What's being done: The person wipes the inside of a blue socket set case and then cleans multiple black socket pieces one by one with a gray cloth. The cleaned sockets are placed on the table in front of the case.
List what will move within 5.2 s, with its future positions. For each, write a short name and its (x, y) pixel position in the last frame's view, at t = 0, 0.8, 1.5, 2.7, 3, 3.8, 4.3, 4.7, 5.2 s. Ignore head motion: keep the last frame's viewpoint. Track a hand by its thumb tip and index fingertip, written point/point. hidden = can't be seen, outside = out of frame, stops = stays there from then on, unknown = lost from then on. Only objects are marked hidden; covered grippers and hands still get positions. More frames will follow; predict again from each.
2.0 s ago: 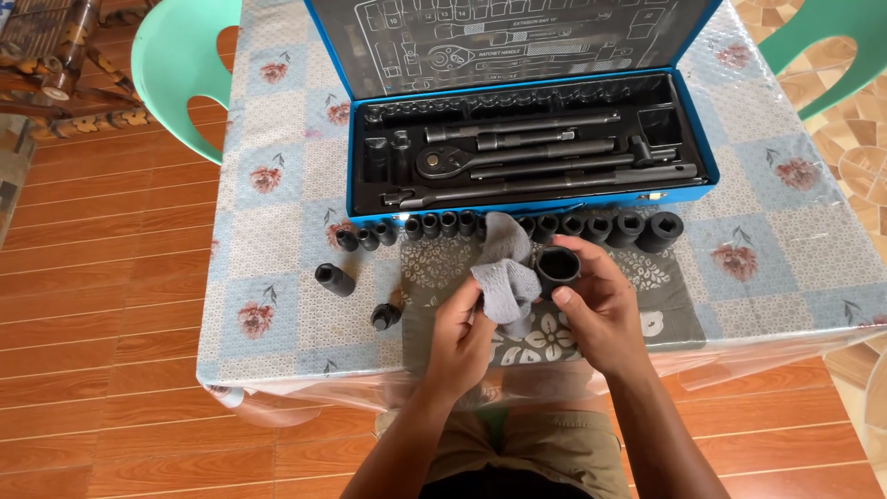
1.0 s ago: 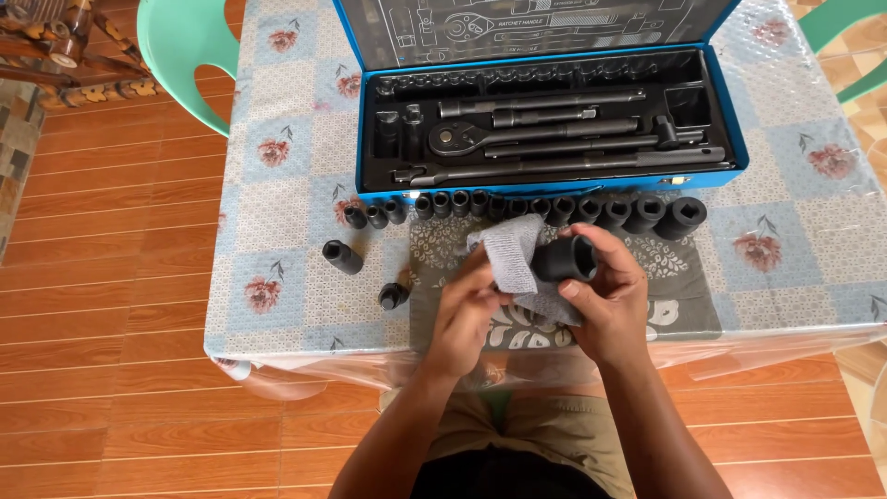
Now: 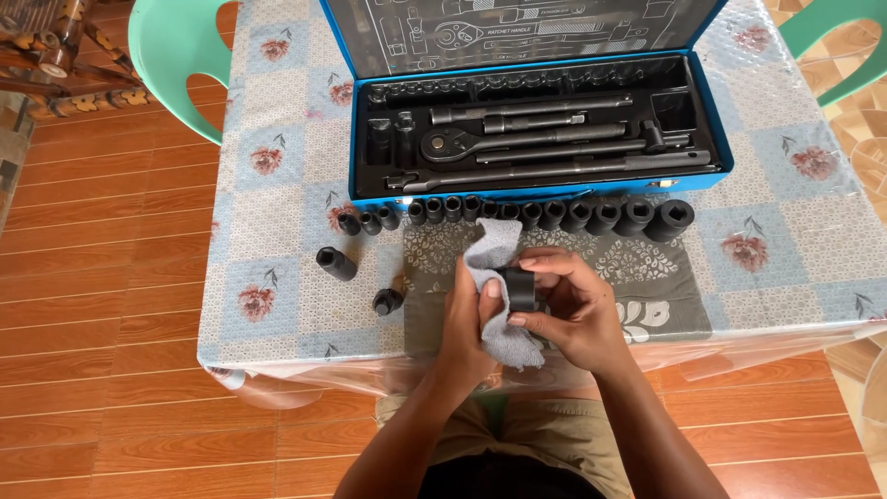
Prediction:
gray cloth: (499, 288) (528, 291) (521, 292) (499, 279) (516, 276) (558, 333) (530, 311) (533, 324) (538, 320)
large black socket: (517, 290) (555, 265) (549, 264) (560, 260) (555, 267) (549, 273) (539, 260) stops
left hand: (492, 283)/(504, 258) (534, 294)/(520, 274) (522, 286)/(521, 272) (491, 272)/(508, 261) (517, 297)/(519, 281) (560, 306)/(549, 289) (513, 285)/(528, 241) (530, 294)/(534, 252) (541, 298)/(541, 276)
right hand: (512, 318)/(527, 265) (562, 273)/(556, 240) (552, 276)/(555, 233) (544, 280)/(574, 235) (535, 289)/(572, 251) (560, 275)/(533, 258) (541, 278)/(549, 243) (553, 274)/(545, 248) (558, 271)/(552, 245)

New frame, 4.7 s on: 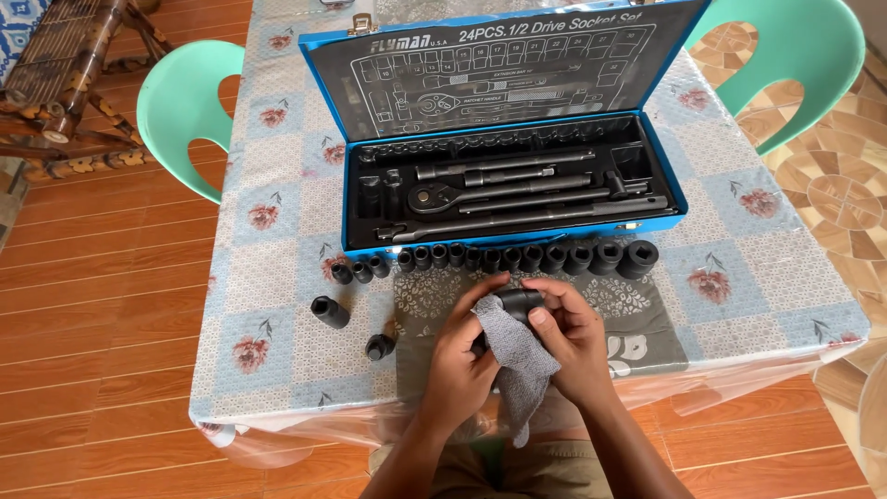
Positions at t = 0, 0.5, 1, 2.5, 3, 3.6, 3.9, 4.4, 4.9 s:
gray cloth: (517, 358) (521, 355) (509, 345) (493, 334) (490, 328) (496, 328) (501, 331) (498, 327) (494, 325)
large black socket: (520, 304) (525, 302) (517, 299) (510, 302) (509, 302) (517, 302) (513, 300) (498, 299) (501, 298)
left hand: (513, 330)/(513, 290) (522, 333)/(521, 312) (509, 322)/(512, 293) (487, 322)/(498, 297) (488, 321)/(495, 301) (499, 324)/(505, 302) (499, 318)/(499, 289) (498, 318)/(497, 292) (492, 315)/(496, 297)
right hand: (533, 311)/(524, 287) (538, 307)/(531, 283) (523, 318)/(527, 282) (517, 306)/(497, 292) (509, 314)/(500, 289) (516, 316)/(512, 287) (510, 339)/(512, 322) (537, 347)/(508, 298) (525, 333)/(502, 297)

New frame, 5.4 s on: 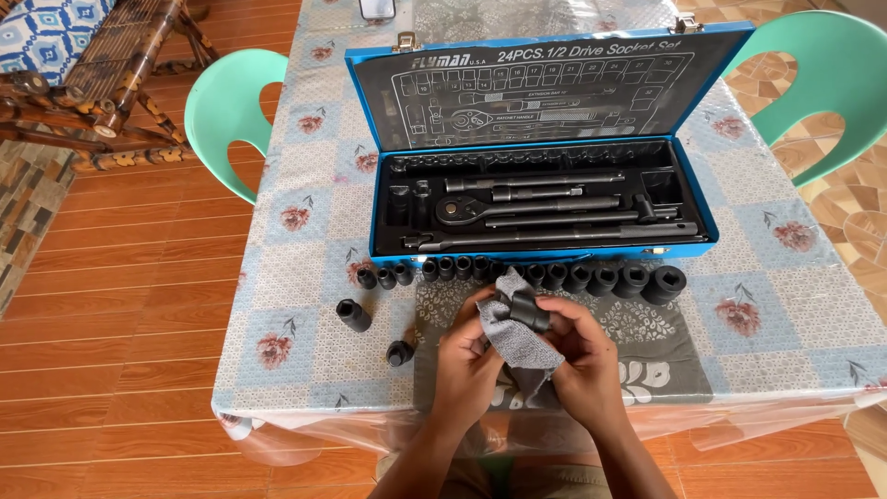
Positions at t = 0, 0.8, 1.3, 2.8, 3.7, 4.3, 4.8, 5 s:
gray cloth: (517, 338) (495, 327) (511, 317) (499, 323) (496, 317) (520, 306) (519, 314) (518, 317)
large black socket: (529, 312) (534, 311) (532, 314) hidden (522, 329) (551, 316) (549, 324) (552, 324)
left hand: (519, 331)/(523, 313) (490, 326)/(505, 320) (525, 337)/(508, 309) (499, 331)/(500, 313) (498, 341)/(498, 332) (522, 336)/(529, 301) (509, 333)/(510, 300) (511, 340)/(506, 299)
right hand: (529, 343)/(539, 305) (532, 338)/(545, 298) (529, 349)/(532, 323) (518, 362)/(518, 328) (514, 367)/(527, 309) (560, 330)/(554, 280) (550, 333)/(543, 293) (552, 332)/(542, 297)

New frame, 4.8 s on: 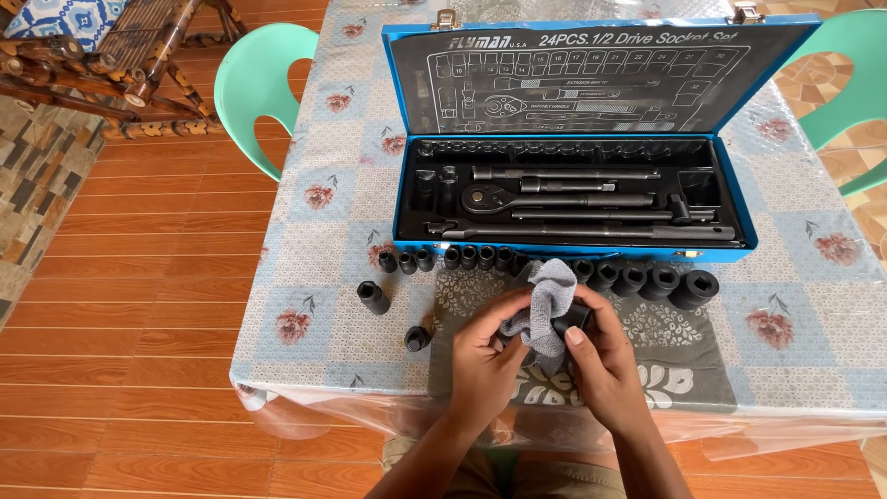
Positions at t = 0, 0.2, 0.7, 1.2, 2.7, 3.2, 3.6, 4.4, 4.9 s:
gray cloth: (546, 308) (545, 311) (543, 307) (546, 291) (554, 336) (555, 337) (536, 318) (516, 325) (537, 337)
left hand: (534, 326)/(538, 293) (535, 334)/(534, 292) (547, 333)/(538, 297) (559, 344)/(551, 295) (547, 343)/(544, 306) (535, 328)/(542, 293) (504, 309)/(525, 303) (532, 349)/(534, 334) (569, 363)/(561, 360)
right hand: (574, 330)/(569, 288) (577, 329)/(568, 292) (586, 322)/(562, 307) (569, 341)/(590, 306) (571, 349)/(564, 318) (565, 349)/(562, 308) (556, 344)/(583, 292) (542, 339)/(603, 313) (542, 345)/(599, 318)

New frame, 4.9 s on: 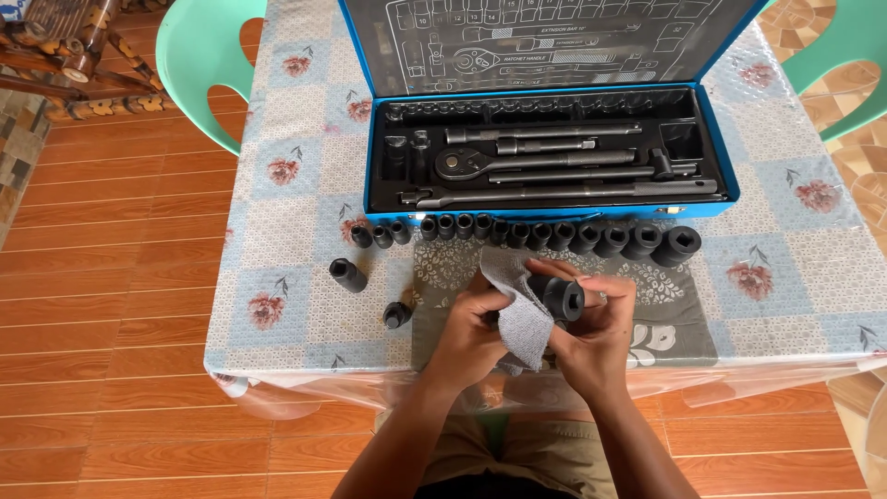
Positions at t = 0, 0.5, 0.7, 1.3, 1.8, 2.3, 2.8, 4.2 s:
gray cloth: (517, 308) (508, 295) (508, 296) (541, 355) (546, 325) (522, 329) (518, 332) (505, 321)
large black socket: (557, 297) (550, 296) (546, 284) (549, 280) (574, 289) (563, 315) hidden (548, 304)
left hand: (550, 332)/(542, 329) (534, 312)/(530, 330) (529, 307)/(525, 309) (547, 345)/(551, 327) (547, 343)/(562, 324) (515, 339)/(520, 323) (534, 349)/(533, 330) (514, 323)/(514, 294)
right hand: (522, 316)/(579, 285) (517, 326)/(560, 284) (539, 309)/(562, 267) (560, 294)/(563, 294) (564, 309)/(584, 289) (550, 335)/(582, 298) (549, 320)/(541, 294) (555, 323)/(574, 292)

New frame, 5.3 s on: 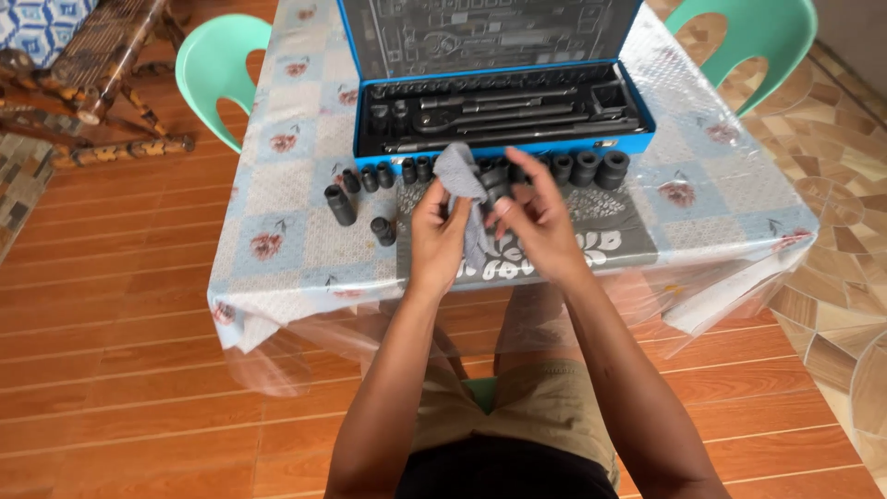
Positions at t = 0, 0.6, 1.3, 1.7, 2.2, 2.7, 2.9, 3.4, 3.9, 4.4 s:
large black socket: (495, 184) (617, 53) (666, 24) (655, 39) (629, 56) (614, 84) (607, 90) stops
large black socket: (611, 169) (611, 169) (611, 169) (611, 169) (611, 169) (611, 169) (611, 169) (611, 169) (612, 165) (505, 182)
left hand: (471, 188)/(473, 173) (474, 186)/(480, 166) (478, 187)/(482, 165) (481, 188)/(483, 165) (480, 190)/(484, 169) (482, 190)/(487, 171) (481, 191)/(485, 171) (479, 190)/(483, 168) (444, 199)/(468, 203) (481, 195)/(481, 172)
right hand: (501, 202)/(511, 154) (613, 82)/(634, 32) (642, 58)/(680, 13) (633, 49)/(661, 36) (621, 48)/(633, 48) (597, 82)/(618, 82) (595, 85)/(628, 96) (609, 88)/(599, 92) (602, 178)/(605, 150) (487, 196)/(499, 164)

